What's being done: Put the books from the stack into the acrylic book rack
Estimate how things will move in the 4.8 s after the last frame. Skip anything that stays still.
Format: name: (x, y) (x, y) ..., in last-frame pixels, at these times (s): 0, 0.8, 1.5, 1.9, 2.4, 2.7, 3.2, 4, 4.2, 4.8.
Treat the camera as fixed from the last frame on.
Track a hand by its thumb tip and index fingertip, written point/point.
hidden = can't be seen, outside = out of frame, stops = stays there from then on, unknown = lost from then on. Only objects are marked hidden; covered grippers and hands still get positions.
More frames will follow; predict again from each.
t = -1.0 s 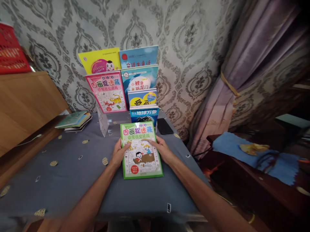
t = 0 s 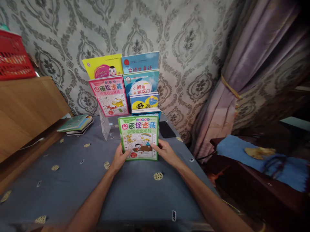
green picture puzzle books: (139, 139) (138, 139) (137, 139) (138, 139) (138, 139) (138, 139) (137, 137) (142, 145) (140, 144) (137, 138)
left hand: (131, 148)/(129, 139) (130, 150)/(129, 139) (128, 149)/(126, 139) (131, 150)/(128, 139) (130, 150)/(128, 139) (129, 151)/(127, 139) (129, 151)/(128, 138) (129, 154)/(128, 146) (129, 152)/(130, 146) (128, 153)/(130, 142)
right hand: (149, 145)/(146, 143) (148, 151)/(146, 149) (148, 150)/(145, 146) (148, 151)/(145, 148) (148, 150)/(144, 145) (148, 150)/(144, 146) (151, 149)/(146, 145) (153, 150)/(150, 147) (152, 149)/(150, 149) (151, 150)/(147, 147)

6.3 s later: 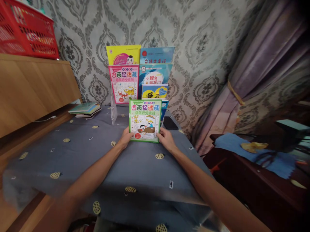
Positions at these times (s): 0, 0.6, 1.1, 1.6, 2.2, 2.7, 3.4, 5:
green picture puzzle books: (145, 122) (145, 122) (145, 122) (144, 123) (145, 123) (144, 122) (139, 120) (123, 71)
left hand: (136, 134)/(137, 126) (136, 134)/(138, 126) (135, 135)/(137, 126) (135, 135)/(137, 126) (136, 134)/(138, 127) (134, 134)/(137, 127) (129, 128)/(129, 119) (107, 73)/(106, 76)
right hand: (156, 134)/(153, 132) (156, 134)/(152, 130) (156, 134)/(152, 131) (156, 134)/(153, 132) (156, 134)/(153, 132) (154, 133)/(153, 133) (148, 130)/(147, 130) (138, 73)/(138, 77)

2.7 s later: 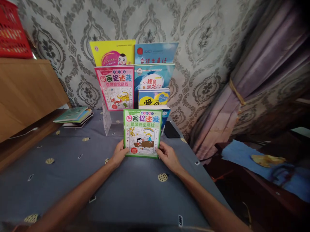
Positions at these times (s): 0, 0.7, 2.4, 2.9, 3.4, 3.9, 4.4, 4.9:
green picture puzzle books: (142, 135) (135, 131) (112, 77) (117, 82) (117, 83) (117, 87) (117, 90) (117, 91)
left hand: (130, 150)/(133, 139) (124, 143)/(124, 131) (91, 79)/(90, 83) (97, 85)/(99, 86) (99, 85)/(100, 85) (99, 89)/(100, 89) (102, 92)/(103, 92) (102, 92)/(104, 93)
right hand: (154, 149)/(152, 148) (147, 144)/(145, 144) (131, 79)/(131, 84) (132, 85)/(132, 88) (133, 86)/(132, 89) (130, 88)/(129, 90) (131, 84)/(130, 77) (131, 92)/(128, 80)

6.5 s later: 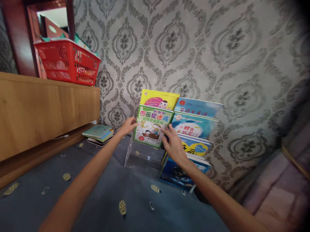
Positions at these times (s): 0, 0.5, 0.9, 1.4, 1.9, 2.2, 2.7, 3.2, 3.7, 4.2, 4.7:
teal and white Journey to the West book: (97, 131) (97, 131) (97, 131) (97, 131) (97, 131) (97, 131) (98, 130) (96, 132) (94, 144) (93, 153) (90, 166)
left hand: (137, 124)/(136, 124) (136, 124)/(136, 124) (136, 125)/(135, 126) (133, 127)/(135, 127) (128, 131)/(132, 127) (111, 142)/(111, 137) (104, 135)/(102, 134) (104, 140)/(104, 137) (94, 139)/(91, 135) (89, 151)/(87, 149) (93, 150)/(94, 147)
right hand: (163, 136)/(158, 129) (160, 137)/(155, 131) (160, 138)/(155, 131) (158, 141)/(152, 135) (157, 143)/(151, 137) (155, 165)/(147, 161) (158, 200)/(151, 196) (159, 200)/(152, 198) stops

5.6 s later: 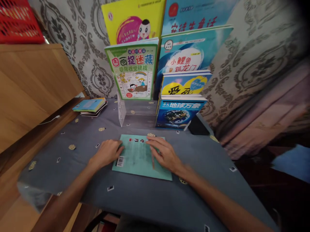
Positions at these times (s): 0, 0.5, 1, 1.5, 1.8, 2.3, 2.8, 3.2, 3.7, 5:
teal and white Journey to the West book: (141, 155) (164, 159) (169, 160) (184, 179) (185, 178) (184, 178) (186, 177) (186, 177) (184, 176) (190, 209)
left hand: (123, 147)/(122, 149) (138, 149)/(141, 147) (144, 146)/(150, 137) (177, 147)/(188, 146) (182, 145)/(191, 145) (168, 164)/(170, 155) (167, 161)/(170, 150) (166, 160)/(170, 151) (166, 161)/(170, 152) (154, 223)/(184, 214)
right hand: (151, 147)/(143, 144) (145, 155)/(136, 148) (154, 153)/(154, 140) (192, 190)/(197, 167) (193, 197)/(201, 175) (190, 196)/(192, 172) (167, 154)/(160, 142) (177, 157)/(178, 141) (183, 156)/(182, 143) (223, 219)/(201, 195)

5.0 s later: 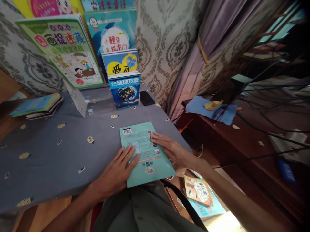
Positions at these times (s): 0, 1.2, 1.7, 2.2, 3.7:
teal and white Journey to the West book: (143, 151) (138, 113) (135, 111) (134, 126) (135, 132)
left hand: (124, 173)/(139, 156) (114, 111)/(124, 114) unknown
right hand: (161, 147)/(149, 140) (156, 110)/(148, 113) (154, 106)/(144, 107) (150, 111)/(143, 118) (132, 126)/(127, 121)

